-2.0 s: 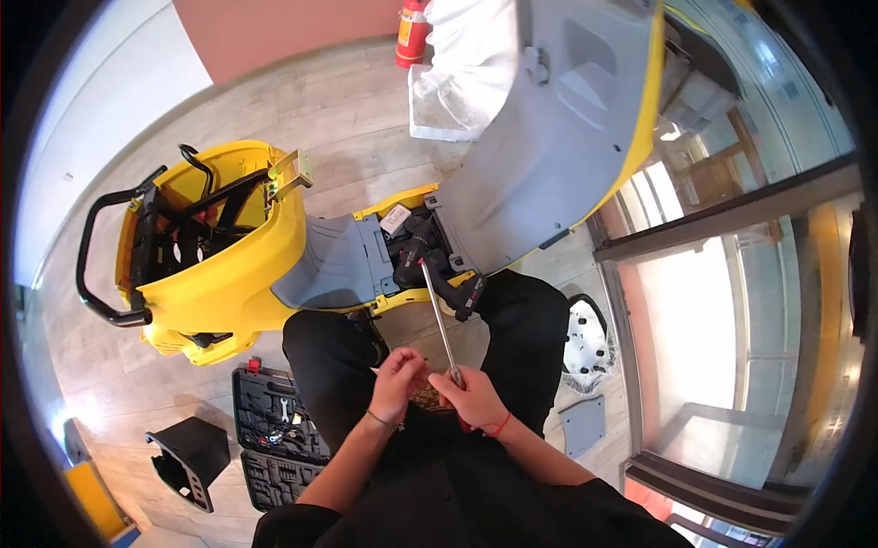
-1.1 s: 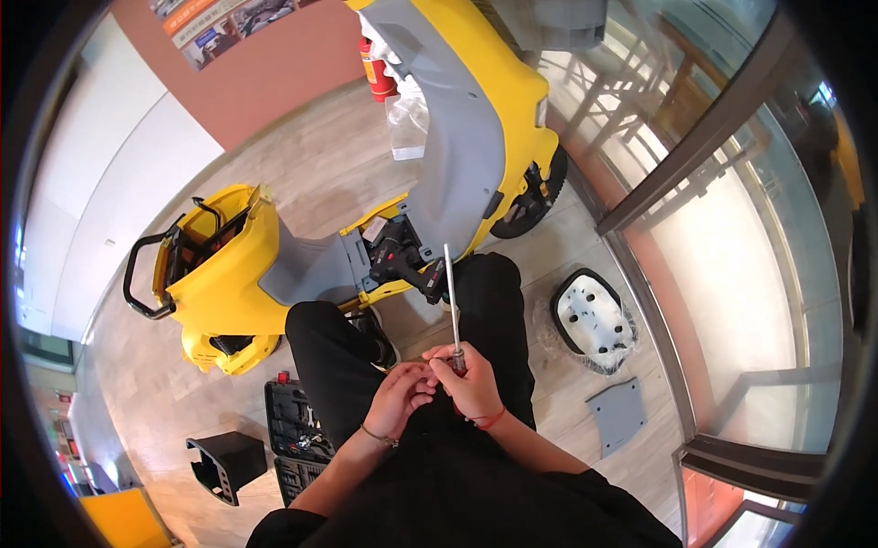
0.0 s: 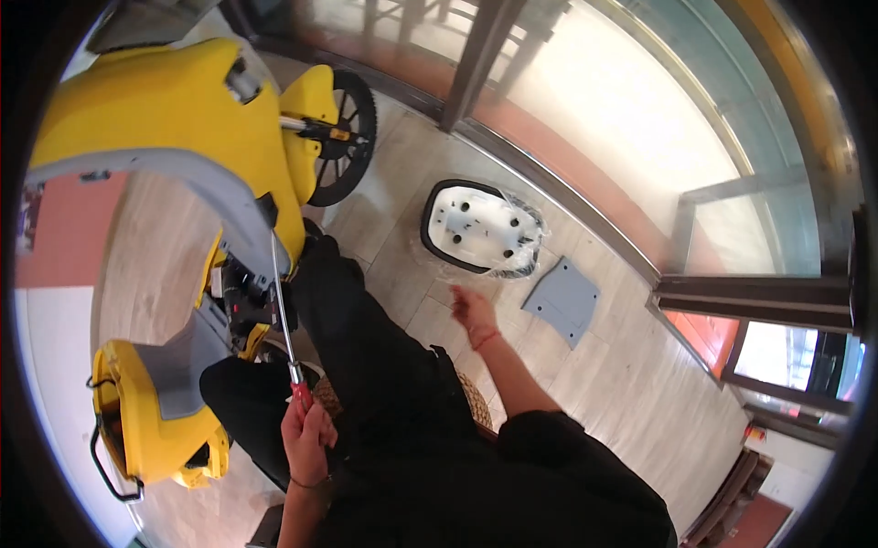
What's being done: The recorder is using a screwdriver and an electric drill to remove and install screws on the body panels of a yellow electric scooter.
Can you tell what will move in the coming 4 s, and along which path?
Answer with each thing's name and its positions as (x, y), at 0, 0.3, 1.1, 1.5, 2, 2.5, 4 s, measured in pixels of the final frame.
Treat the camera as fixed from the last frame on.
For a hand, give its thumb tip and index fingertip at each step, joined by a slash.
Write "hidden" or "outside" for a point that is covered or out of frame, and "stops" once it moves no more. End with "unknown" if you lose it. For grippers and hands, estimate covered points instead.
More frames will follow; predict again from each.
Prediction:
red-handled screwdriver: (291, 353) (324, 356) (276, 376) (238, 373) (244, 332) (241, 337) (251, 313)
black cordless drill: (244, 299) (244, 299) (244, 299) (244, 299) (259, 302) (268, 325) (269, 385)
left hand: (319, 408)/(319, 408) (328, 415)/(325, 420) (309, 412)/(314, 417) (275, 383)/(287, 392) (273, 344)/(291, 351) (267, 346)/(283, 350) (288, 396)/(297, 374)
right hand: (460, 291)/(450, 294) (503, 264)/(498, 268) (399, 341)/(412, 349) (322, 362)/(325, 355) (288, 326)/(276, 292) (290, 347)/(286, 313) (298, 417)/(294, 370)

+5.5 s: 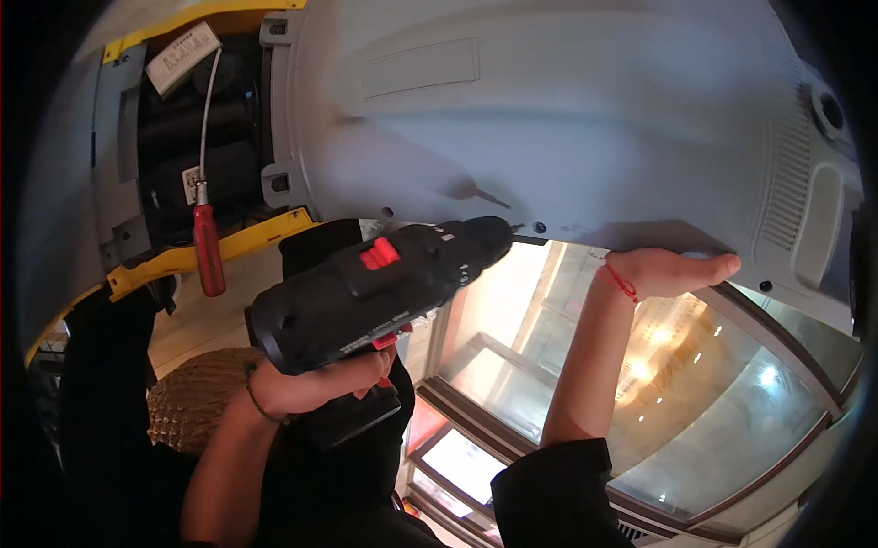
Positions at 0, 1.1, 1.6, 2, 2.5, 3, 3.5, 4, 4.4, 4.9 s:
black cordless drill: (373, 304) (409, 290) (423, 303) (436, 313) (421, 287) (407, 295) (395, 295) (390, 290) (384, 291) (128, 288)
left hand: (389, 367)/(403, 327) (428, 352)/(444, 317) (422, 356)/(439, 322) (418, 340)/(427, 296) (415, 355)/(417, 309) (405, 347)/(414, 309) (389, 346)/(413, 301) (392, 347)/(415, 296) (401, 358)/(414, 292) (176, 401)/(194, 281)
right hand: (737, 267)/(728, 230) (742, 268)/(735, 226) (742, 267)/(733, 225) (741, 268)/(735, 227) (740, 267)/(727, 221) (734, 267)/(724, 222) (735, 265)/(716, 221) (735, 259)/(721, 218) (721, 246)/(709, 214) (455, 266)/(456, 248)

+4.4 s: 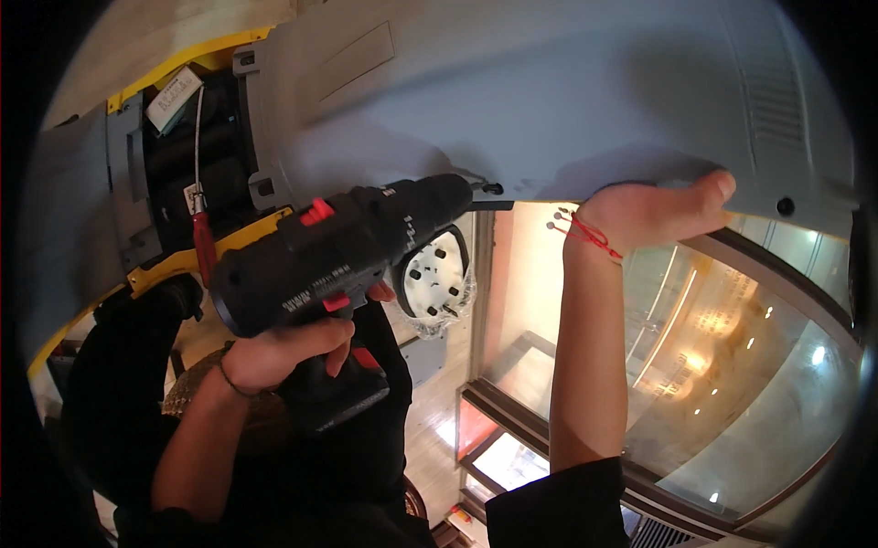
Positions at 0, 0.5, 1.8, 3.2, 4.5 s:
black cordless drill: (332, 267) (111, 253) (52, 287) (52, 280) (71, 261)
left hand: (346, 331)/(369, 269) (127, 324)/(163, 257) (71, 358)/(96, 302) (49, 359)/(65, 317) (82, 325)/(101, 283)
right hand: (725, 177)/(708, 146) (444, 250)/(446, 233) (270, 251)/(263, 222) (220, 276)/(227, 248) (183, 255)/(230, 253)

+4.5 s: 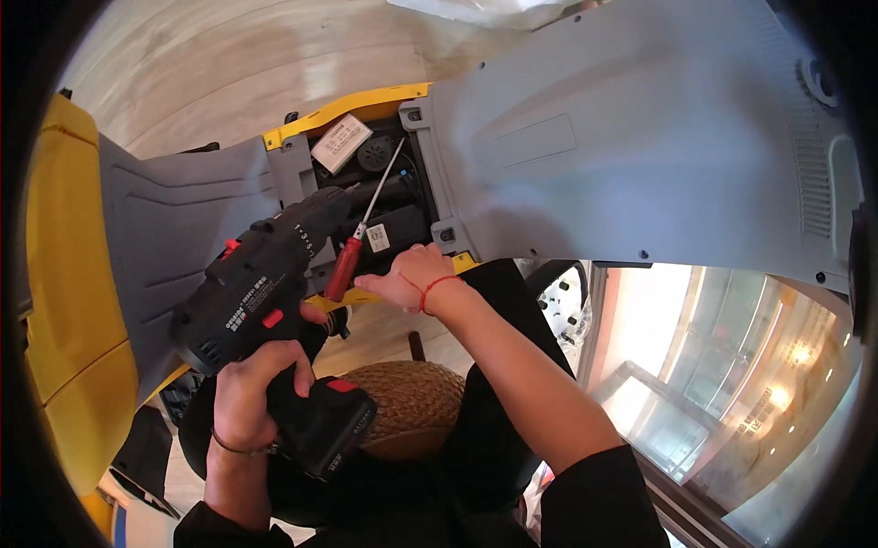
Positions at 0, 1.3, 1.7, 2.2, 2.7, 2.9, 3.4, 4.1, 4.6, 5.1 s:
black cordless drill: (268, 290) (449, 333) (446, 325) (450, 305) (456, 314) (445, 312) (448, 309) (461, 303) (453, 294) (443, 289)
left hand: (288, 349)/(303, 312) (457, 377)/(467, 349) (458, 364)/(463, 344) (458, 342)/(470, 324) (468, 345)/(480, 326) (462, 342)/(476, 327) (465, 343)/(483, 329) (475, 334)/(495, 323) (468, 326)/(488, 315) (456, 321)/(475, 315)
right hand: (359, 284)/(399, 284) (605, 320)/(613, 297) (670, 209)/(702, 220) (667, 199)/(702, 227) (674, 194)/(718, 232) stops

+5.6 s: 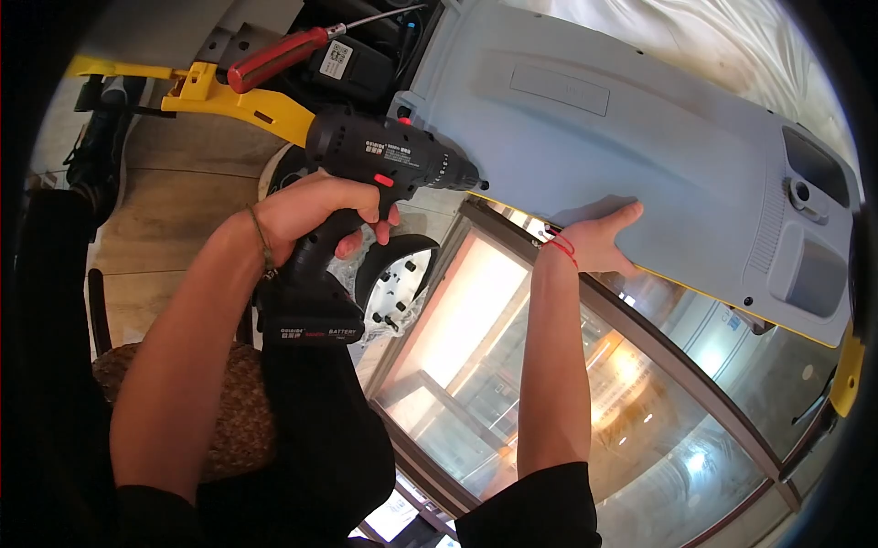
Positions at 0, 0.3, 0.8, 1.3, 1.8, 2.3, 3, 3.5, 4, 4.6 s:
black cordless drill: (377, 162) (385, 158) (391, 157) (411, 150) (402, 151) (400, 152) (389, 164) (348, 161) (354, 149) (361, 144)
left hand: (376, 212)/(392, 219) (382, 211)/(396, 217) (382, 212)/(382, 218) (398, 210)/(389, 215) (391, 210)/(384, 212) (398, 214)/(393, 210) (384, 225)/(403, 205) (340, 219)/(366, 208) (346, 204)/(369, 208) (351, 201)/(375, 200)
right hand: (635, 204)/(633, 256) (637, 204)/(637, 255) (637, 205)/(633, 258) (637, 206)/(636, 258) (637, 205)/(635, 256) (638, 204)/(635, 258) (637, 205)/(635, 257) (602, 206)/(607, 231) (474, 205)/(473, 199) (413, 187)/(475, 194)

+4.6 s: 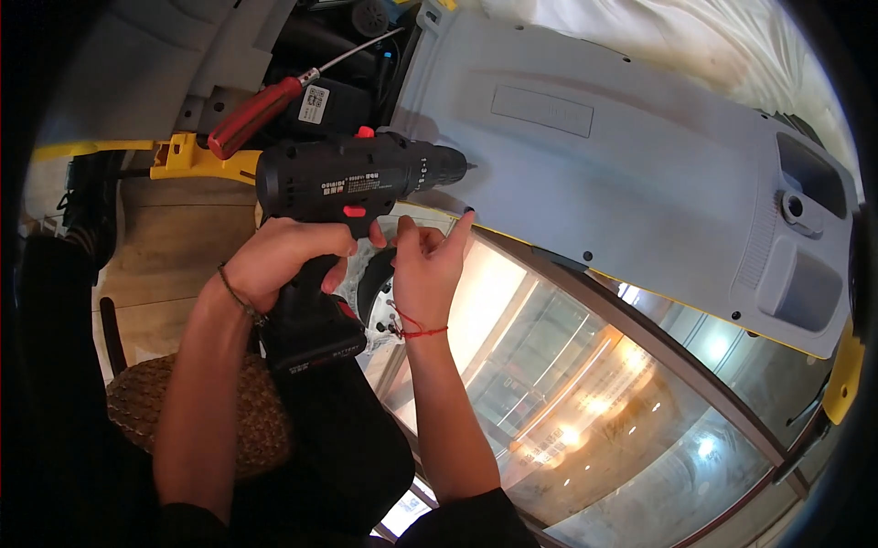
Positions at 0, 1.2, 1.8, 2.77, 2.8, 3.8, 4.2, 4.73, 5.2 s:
black cordless drill: (347, 189) (354, 183) (345, 203) (161, 423) (184, 442) (650, 345) (607, 329) (651, 312) (657, 318)
woven wicker stool: (226, 418) (226, 418) (226, 418) (269, 406) (267, 403) (208, 361) (397, 461) stops
left hand: (342, 247)/(365, 241) (360, 239)/(389, 236) (334, 262)/(357, 252) (175, 544)/(176, 430) outside/(203, 436) (617, 412)/(640, 378) (588, 378)/(608, 352) (627, 372)/(656, 342) (647, 373)/(652, 347)
right hand: (402, 219)/(464, 216) (459, 217)/(464, 219) (400, 312)/(404, 311) (275, 386)/(266, 375) (278, 395)/(269, 384) (308, 410)/(312, 400) (709, 325)/(710, 299) (735, 298)/(733, 285) (735, 292)/(734, 283)

